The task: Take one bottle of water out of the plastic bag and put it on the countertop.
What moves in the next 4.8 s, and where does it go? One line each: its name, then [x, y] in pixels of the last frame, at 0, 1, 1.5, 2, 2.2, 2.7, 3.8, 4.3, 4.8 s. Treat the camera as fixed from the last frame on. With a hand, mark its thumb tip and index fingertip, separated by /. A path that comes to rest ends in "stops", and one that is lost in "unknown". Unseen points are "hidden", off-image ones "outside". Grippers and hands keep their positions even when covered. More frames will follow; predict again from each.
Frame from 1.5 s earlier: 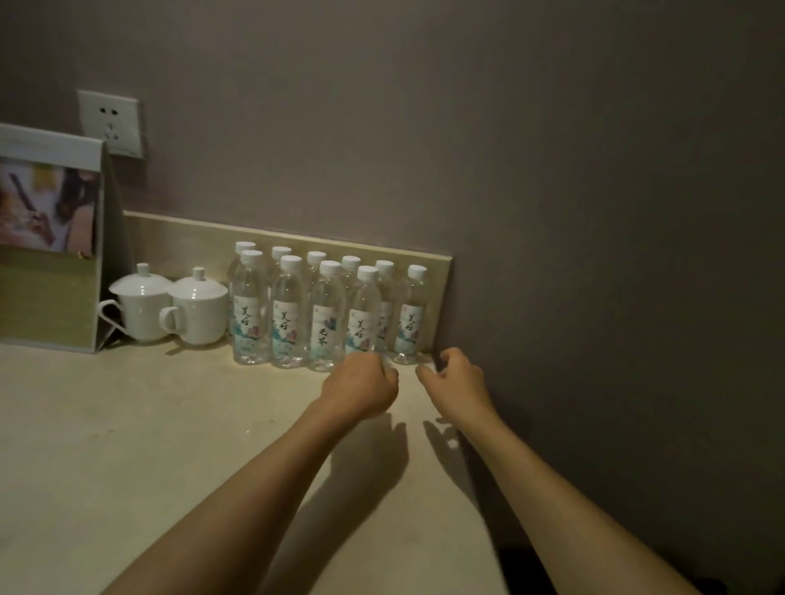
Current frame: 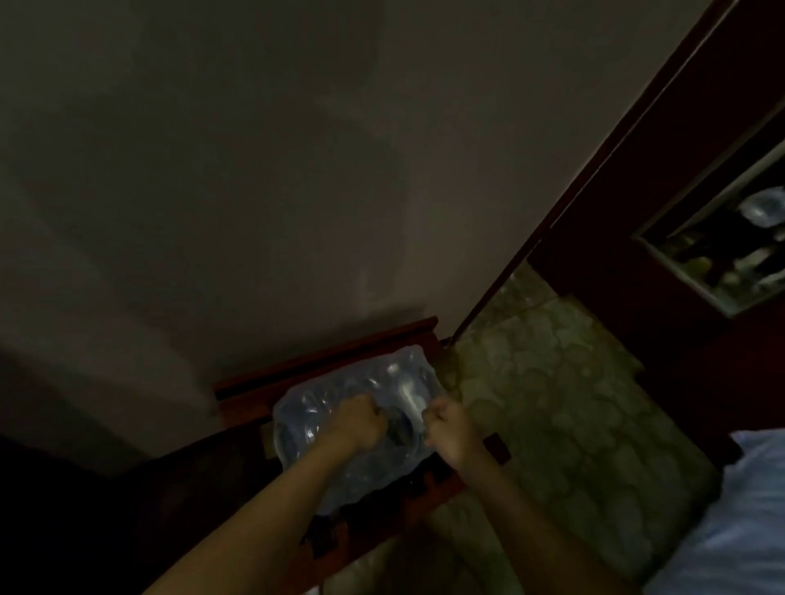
clear water bottle with white cap: [410, 395] hidden hidden [405, 412] [400, 430] [406, 412] [422, 389] [355, 368] outside
clear plastic bag: [356, 423] [363, 408] [358, 410] [360, 418] [357, 422] [367, 426] [370, 414] stops
right hand: [428, 420]/[426, 424] [443, 416]/[452, 415] [444, 418]/[451, 417] [448, 425]/[454, 431] [449, 427]/[455, 434] [453, 430]/[465, 436] [418, 368]/[413, 380] [330, 366]/[359, 337] outside/[23, 379]

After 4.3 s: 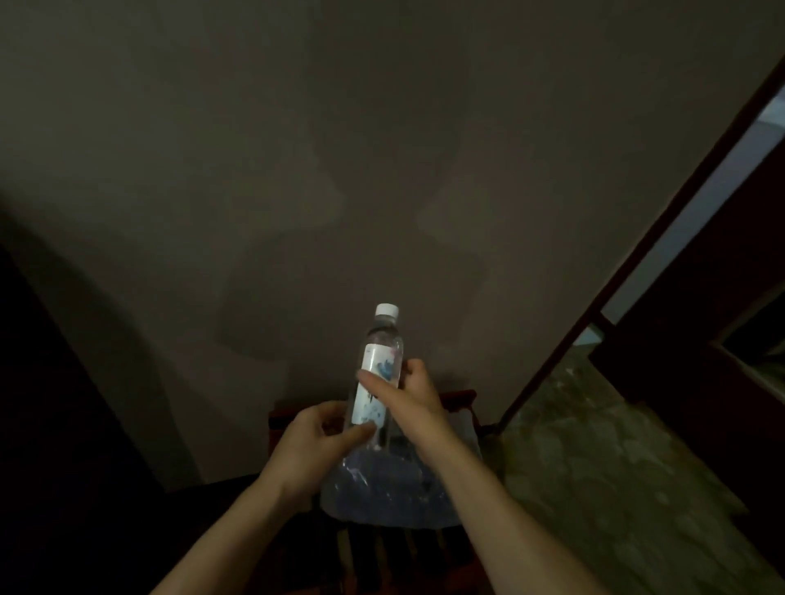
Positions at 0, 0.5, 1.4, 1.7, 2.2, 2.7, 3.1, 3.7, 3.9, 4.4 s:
clear water bottle with white cap: [377, 380] [203, 337] outside outside outside outside outside outside outside outside
left hand: [373, 426]/[370, 413] [198, 403]/[196, 381] outside outside outside outside outside outside outside outside
right hand: [359, 372]/[385, 363] [153, 355]/[218, 309] outside outside outside outside outside outside outside outside

